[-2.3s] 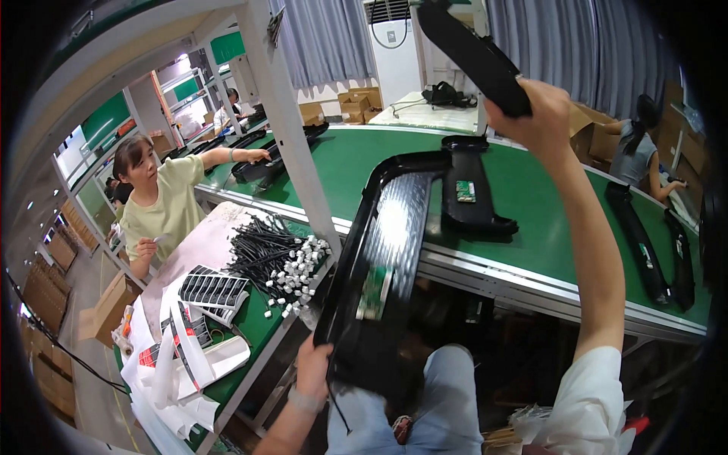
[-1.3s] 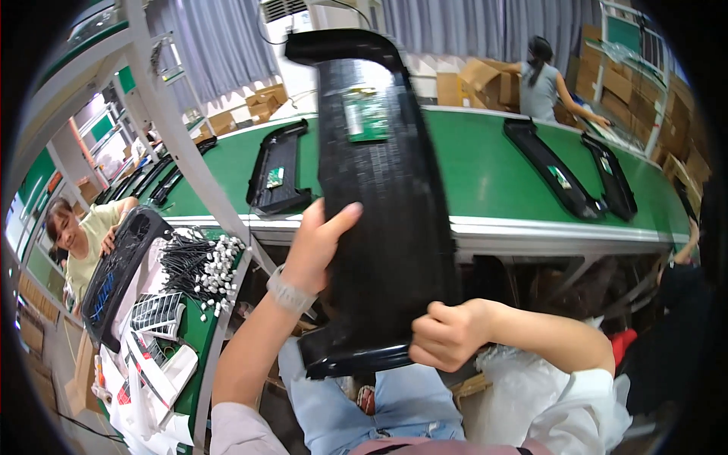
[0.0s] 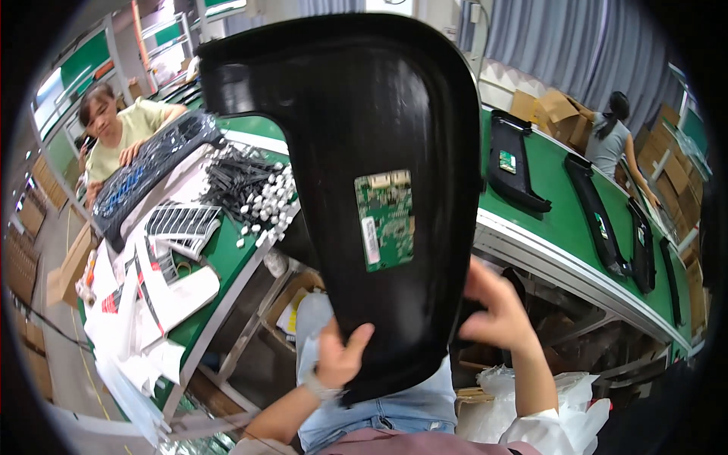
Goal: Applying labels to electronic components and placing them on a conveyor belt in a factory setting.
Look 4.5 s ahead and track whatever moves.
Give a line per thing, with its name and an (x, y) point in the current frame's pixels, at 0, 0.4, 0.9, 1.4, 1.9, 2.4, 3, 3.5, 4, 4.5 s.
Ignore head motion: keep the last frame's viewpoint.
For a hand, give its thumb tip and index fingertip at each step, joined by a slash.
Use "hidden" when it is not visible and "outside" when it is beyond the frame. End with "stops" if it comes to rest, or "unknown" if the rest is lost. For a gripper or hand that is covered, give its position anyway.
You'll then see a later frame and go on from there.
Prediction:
black plastic panel with circuit board: (381, 210) (376, 363) (352, 366) (352, 366) (352, 366) (352, 366) (371, 364) (369, 355) (351, 365) (351, 369)
white backing sheet with warning labels: (154, 284) (154, 284) (152, 289) (160, 292) (177, 290) (183, 274) (156, 281) stops
black and red warning label: hidden hidden (157, 311) (177, 317) (195, 320) (301, 317) (392, 305) (392, 347) (328, 375) (333, 379)
left hand: (372, 330)/(365, 308) (409, 447)/(420, 430) (146, 289)/(138, 293) (169, 288)/(168, 276) (184, 284)/(188, 279) (161, 258)/(170, 270) (289, 321)/(284, 315) (300, 353)/(305, 345) (303, 379)/(300, 378) (306, 376)/(294, 384)
right hand: (465, 295)/(465, 244) (418, 335)/(414, 325) (197, 307)/(191, 301) (169, 277)/(157, 268) (190, 280)/(183, 270) (217, 277)/(215, 272) (415, 330)/(402, 298) (424, 357)/(427, 332) (365, 366)/(366, 364) (367, 372)/(371, 371)

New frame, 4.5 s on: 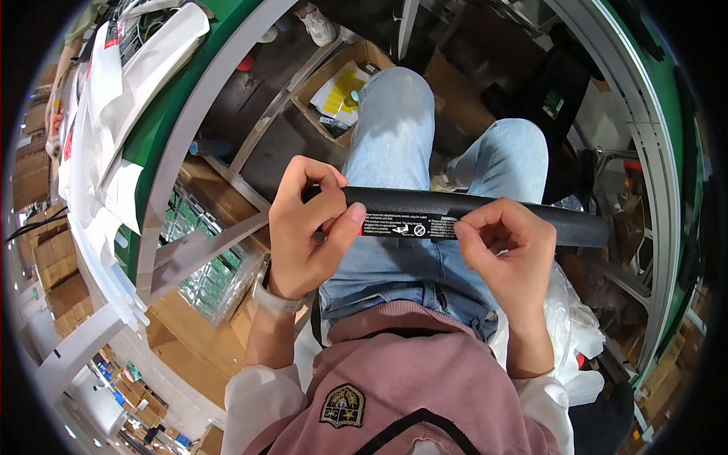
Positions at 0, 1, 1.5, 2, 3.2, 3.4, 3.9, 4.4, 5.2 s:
black plastic panel with circuit board: (438, 215) (431, 224) (427, 216) (429, 199) (433, 198) (433, 198) (433, 198) (433, 198) (438, 196)
black cable with white connectors: hidden hidden hidden hidden (131, 32) (340, 111) (462, 197) (271, 201) (289, 146)
left hand: (357, 211)/(333, 224) (354, 220)/(299, 234) (346, 204)/(302, 222) (355, 147)/(367, 134) unknown
right hand: (462, 227)/(469, 228) (449, 238)/(459, 238) (454, 232)/(494, 211) (455, 79)/(451, 66) outside/(352, 7) (430, 152)/(434, 138) (481, 209)/(494, 192) (406, 217)/(421, 217) (424, 201)/(434, 179)

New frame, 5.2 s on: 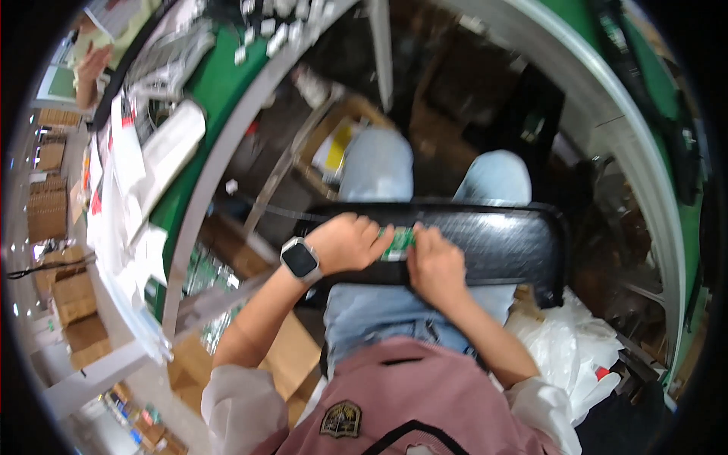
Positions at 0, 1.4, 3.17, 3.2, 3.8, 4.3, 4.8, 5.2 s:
black plastic panel with circuit board: (427, 242) (411, 86) outside stops
white backing sheet with warning labels: (125, 148) (125, 148) (125, 148) (125, 148) (129, 152) (123, 165) (233, 240) (264, 227)
black cable with white connectors: (290, 213) (291, 187) hidden hidden hidden hidden hidden hidden
left hand: (367, 245)/(383, 231) (285, 233)/(288, 211) (346, 242)/(369, 226) (355, 235)/(374, 220) (158, 220)/(145, 209) (117, 155)/(118, 142) (215, 194)/(214, 169) (233, 201)/(237, 179)

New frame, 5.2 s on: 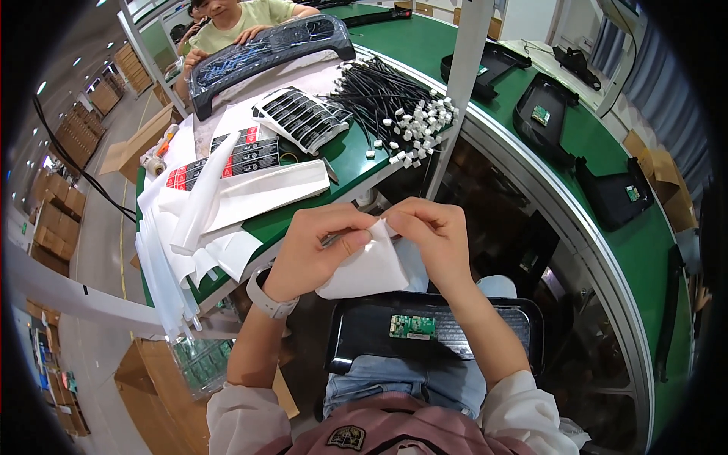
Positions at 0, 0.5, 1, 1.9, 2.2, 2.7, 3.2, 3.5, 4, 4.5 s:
black plastic panel with circuit board: (427, 330) (427, 330) (427, 330) (437, 334) (452, 323) (440, 328) (437, 332) (436, 332) (436, 331) (451, 325)
white backing sheet with warning labels: (366, 264) (279, 175) (271, 190) stops
black and red warning label: hidden (483, 159) (449, 239) (496, 283) (478, 293) (424, 318) (412, 322) (412, 323) (409, 320) (410, 314)
left hand: (365, 238)/(372, 227) (246, 164)/(247, 156) (428, 257)/(420, 258) (381, 298)/(381, 287) (399, 323)/(410, 288) (394, 311)/(383, 309) (385, 308)/(370, 310) (382, 309)/(367, 311) (383, 307)/(356, 307) (379, 298)/(363, 295)
right hand: (393, 219)/(383, 218) (511, 164)/(504, 168) (426, 295)/(441, 278) (514, 304)/(518, 298) (508, 320)/(509, 313) (459, 327)/(462, 326) (444, 326)/(452, 331) (443, 325)/(451, 330) (441, 323)/(453, 327) (453, 337)/(452, 312)

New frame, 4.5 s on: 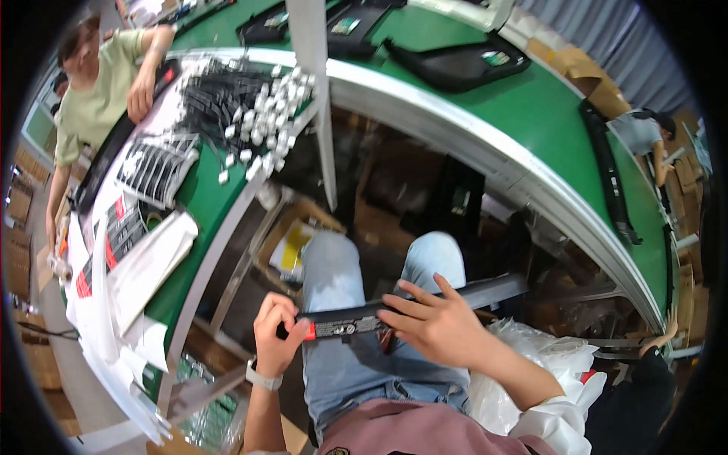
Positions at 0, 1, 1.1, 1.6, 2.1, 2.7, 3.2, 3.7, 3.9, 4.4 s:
black plastic panel with circuit board: (398, 313) (383, 289) (382, 288) (374, 260) (424, 66) (401, 31) stops
black plastic panel with circuit board: (350, 26) (350, 26) (350, 26) outside hidden (581, 108) (383, 336) stops
black and red warning label: (345, 328) (318, 285) (321, 287) hidden hidden hidden hidden hidden hidden hidden
left hand: (307, 321)/(289, 326) (281, 319)/(287, 283) (284, 321)/(291, 283) (259, 339)/(267, 302) (376, 91)/(380, 85) (589, 146)/(580, 99) (325, 327)/(357, 295) (338, 321)/(341, 309) (329, 326)/(333, 313) (235, 250)/(238, 222)
right hand: (402, 335)/(389, 311) (465, 80)/(466, 60) (385, 49)/(378, 27) (411, 2)/(443, 5) unknown

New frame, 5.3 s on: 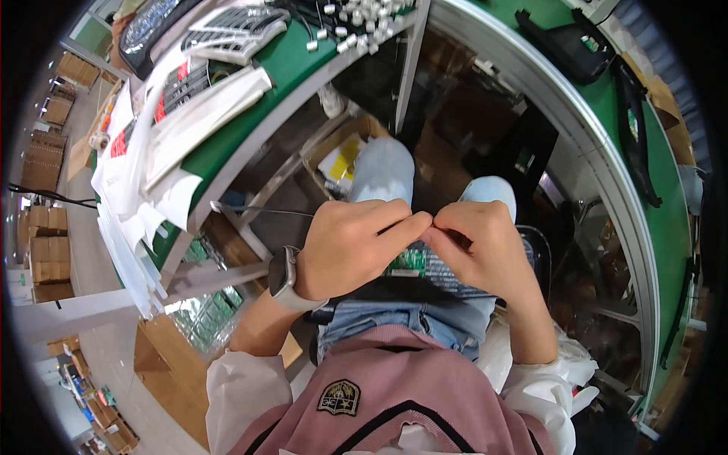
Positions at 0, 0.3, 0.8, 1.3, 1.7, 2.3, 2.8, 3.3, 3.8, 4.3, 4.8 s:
white backing sheet with warning labels: (207, 117) (207, 117) (207, 117) (207, 117) (207, 117) (207, 117) (207, 117) (208, 110) (241, 71) (251, 78) (297, 97)
black and red warning label: hidden hidden hidden hidden hidden hidden hidden hidden (259, 88) (262, 99) (291, 82)
black cable with white connectors: (284, 212) (293, 240) (288, 226) (305, 226) stops
curled blank white backing sheet: (142, 142) (142, 142) (142, 142) (142, 142) (142, 142) (114, 113) (144, 121) hidden hidden hidden hidden
left hand: (410, 240)/(420, 218) (370, 269)/(376, 261) (361, 265)/(365, 257) (381, 261)/(389, 251) (231, 140)/(217, 120) (101, 155)/(104, 144) (110, 214)/(95, 199) (164, 133)/(143, 118) (209, 95)/(198, 91) (243, 83)/(234, 31) (281, 108)/(277, 78)
right hand: (426, 238)/(440, 239) (391, 273)/(398, 274) (418, 262)/(422, 246) (417, 262)/(423, 245) (426, 256)/(428, 244) (347, 225)/(338, 214) (297, 130)/(300, 63) (237, 85)/(234, 84) (267, 40)/(270, 3) (284, 88)/(264, 18) (323, 84)/(303, 61)

